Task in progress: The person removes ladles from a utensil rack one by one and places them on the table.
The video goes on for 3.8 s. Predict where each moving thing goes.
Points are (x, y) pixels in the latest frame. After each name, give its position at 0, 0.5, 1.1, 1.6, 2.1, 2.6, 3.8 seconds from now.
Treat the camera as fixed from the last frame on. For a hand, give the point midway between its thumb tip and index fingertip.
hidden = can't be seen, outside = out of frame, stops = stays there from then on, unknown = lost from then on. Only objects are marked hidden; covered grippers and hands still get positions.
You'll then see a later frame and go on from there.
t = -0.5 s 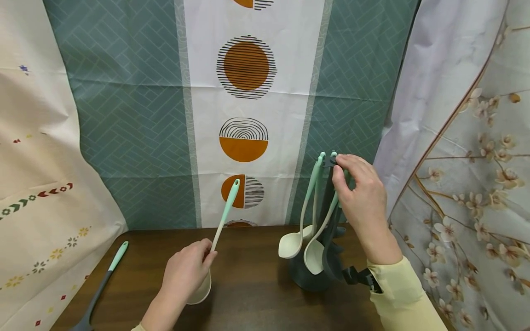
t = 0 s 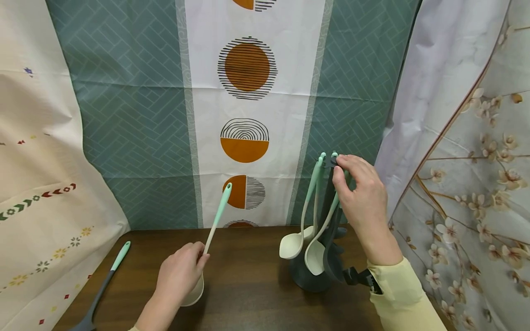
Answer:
cream ladle with mint handle: (208, 245) (196, 247) (176, 247) (167, 252) (161, 256) (155, 261) (141, 269)
left hand: (204, 259) (192, 261) (172, 259) (164, 262) (157, 268) (151, 271) (134, 281)

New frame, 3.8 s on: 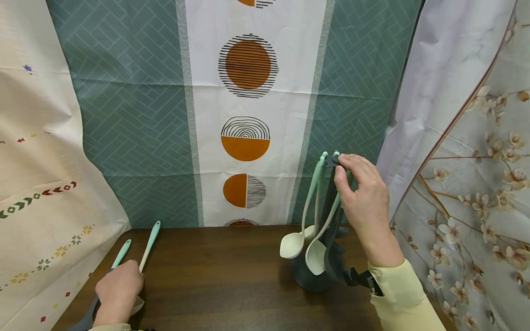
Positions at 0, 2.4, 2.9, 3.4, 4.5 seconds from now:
cream ladle with mint handle: (142, 268) hidden hidden hidden (127, 280)

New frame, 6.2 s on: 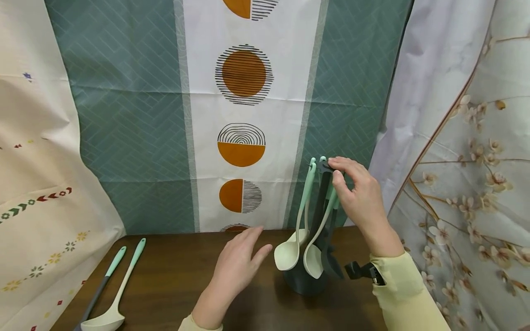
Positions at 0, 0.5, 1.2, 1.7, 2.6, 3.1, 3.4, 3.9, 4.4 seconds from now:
cream ladle with mint handle: (299, 216) (299, 216) (299, 216) (301, 220) (301, 226) (301, 228) (302, 230) (304, 233) (303, 235)
left hand: (264, 238) (281, 233) (294, 229) (299, 231) (302, 241) (302, 242) (302, 244) stops

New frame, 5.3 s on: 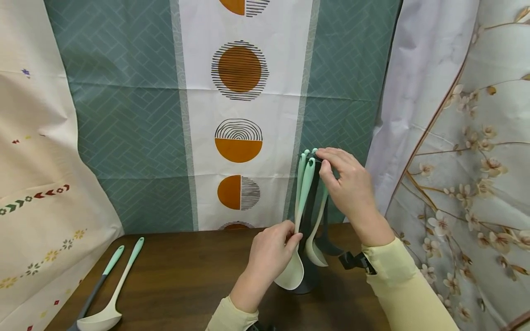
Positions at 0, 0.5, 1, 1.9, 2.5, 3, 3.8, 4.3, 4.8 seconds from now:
cream ladle with mint handle: (297, 224) (298, 223) (297, 222) (294, 220) (288, 221) (276, 224) (255, 227) (240, 232) (220, 234)
left hand: (296, 238) (297, 238) (295, 237) (293, 235) (287, 237) (276, 239) (254, 241) (239, 245) (219, 247)

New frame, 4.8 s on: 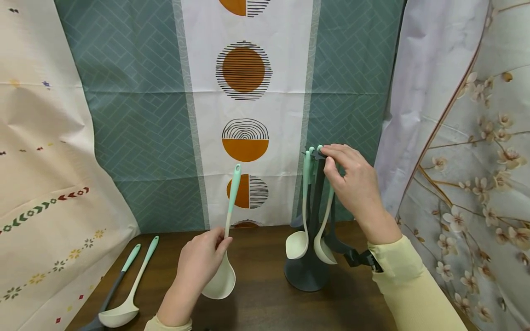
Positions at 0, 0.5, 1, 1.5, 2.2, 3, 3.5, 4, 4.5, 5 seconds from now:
cream ladle with mint handle: (227, 232) (212, 233) (205, 233) (195, 242) (186, 249) (183, 257) (179, 260) (175, 263) (172, 266) (170, 267)
left hand: (226, 245) (210, 245) (204, 244) (193, 251) (184, 256) (180, 263) (177, 267) (172, 269) (169, 271) (167, 274)

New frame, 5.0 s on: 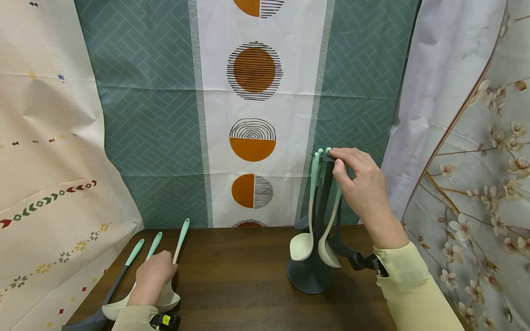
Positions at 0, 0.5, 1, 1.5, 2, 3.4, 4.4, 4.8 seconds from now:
left hand: (170, 270) (168, 271) (165, 273) (164, 275) (165, 274) (175, 252) (215, 232) (233, 231)

